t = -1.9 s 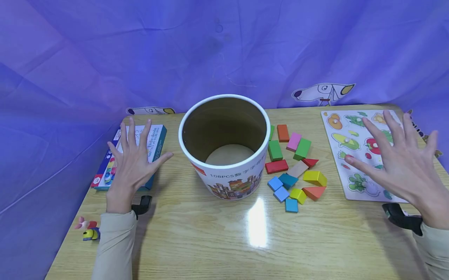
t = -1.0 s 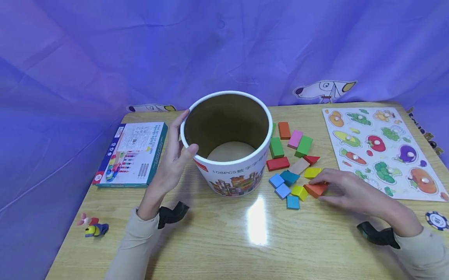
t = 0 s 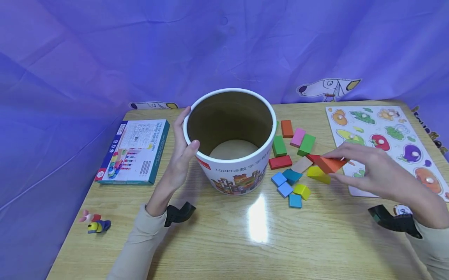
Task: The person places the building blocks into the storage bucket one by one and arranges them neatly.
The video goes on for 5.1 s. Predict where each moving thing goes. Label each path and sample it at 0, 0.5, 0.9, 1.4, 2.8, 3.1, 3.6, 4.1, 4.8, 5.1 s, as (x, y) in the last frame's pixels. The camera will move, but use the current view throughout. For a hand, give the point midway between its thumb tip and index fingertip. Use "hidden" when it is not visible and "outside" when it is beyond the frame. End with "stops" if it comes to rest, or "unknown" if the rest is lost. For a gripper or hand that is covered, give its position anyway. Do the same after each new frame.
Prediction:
orange triangular block: (331, 164) (289, 108) (243, 115) (237, 120) (240, 157) stops
teal triangular block: (292, 176) (292, 176) (292, 176) (292, 176) (292, 176) (292, 176) (293, 176) (299, 180) (295, 181) (307, 156)
right hand: (327, 170) (289, 115) (240, 119) (234, 124) (259, 124) (298, 142) (289, 179) (296, 181) (290, 183) (304, 160)

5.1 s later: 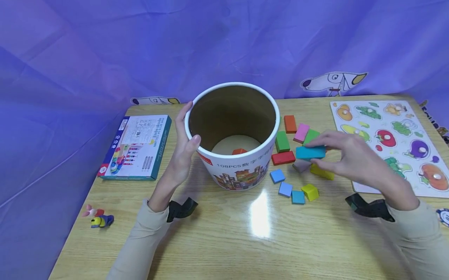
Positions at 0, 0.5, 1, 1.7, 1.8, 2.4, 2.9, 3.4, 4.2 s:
teal triangular block: (310, 152) (291, 98) (249, 107) (222, 145) stops
large yellow triangular block: (322, 171) (322, 171) (322, 171) (322, 171) (322, 171) (322, 171) (322, 170) (322, 175) (322, 135)
right hand: (307, 156) (292, 105) (249, 110) (248, 110) (252, 110) (312, 133) (322, 172) (317, 176) (327, 139)

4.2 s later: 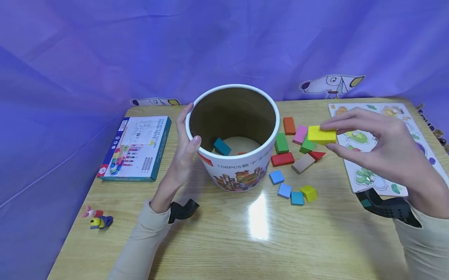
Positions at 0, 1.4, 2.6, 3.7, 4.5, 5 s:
large yellow triangular block: (322, 135) (238, 109) (229, 153) stops
red triangular block: (317, 156) (317, 156) (317, 156) (328, 151) (259, 109) (246, 110)
right hand: (326, 140) (240, 107) (313, 146) (323, 154) (255, 113) (241, 114)

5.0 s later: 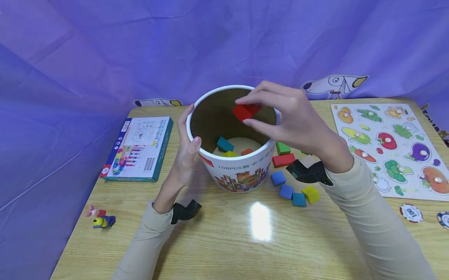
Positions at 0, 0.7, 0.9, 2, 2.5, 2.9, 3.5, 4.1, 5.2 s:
small yellow block: (311, 194) (311, 194) (311, 194) (312, 194) (318, 193) (314, 191) (319, 151) (251, 113) (237, 151)
right hand: (241, 115) (258, 118) (283, 126) (303, 198) (315, 193) (310, 192) (320, 158) (254, 119) (253, 116)

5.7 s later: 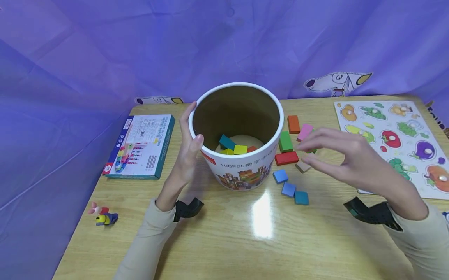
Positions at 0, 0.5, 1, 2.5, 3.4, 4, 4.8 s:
teal square block: (302, 198) (302, 198) (301, 198) (309, 129) (247, 108) hidden hidden
right hand: (297, 159) (302, 200) (298, 200) (307, 132) (244, 111) (259, 117) (296, 177)

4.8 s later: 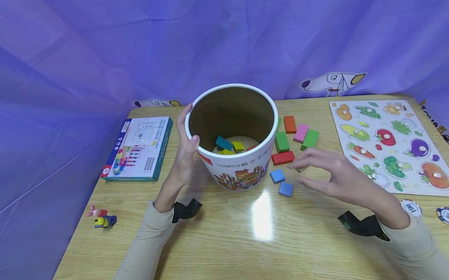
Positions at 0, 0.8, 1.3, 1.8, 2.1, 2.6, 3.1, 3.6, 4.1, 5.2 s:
light blue square block: (286, 189) (286, 192) (307, 163) (262, 107) (243, 106) (238, 111) hidden hidden hidden hidden
right hand: (291, 176) (280, 195) (303, 166) (265, 111) (245, 109) (241, 111) (267, 114) (297, 156) (273, 180) (276, 183)

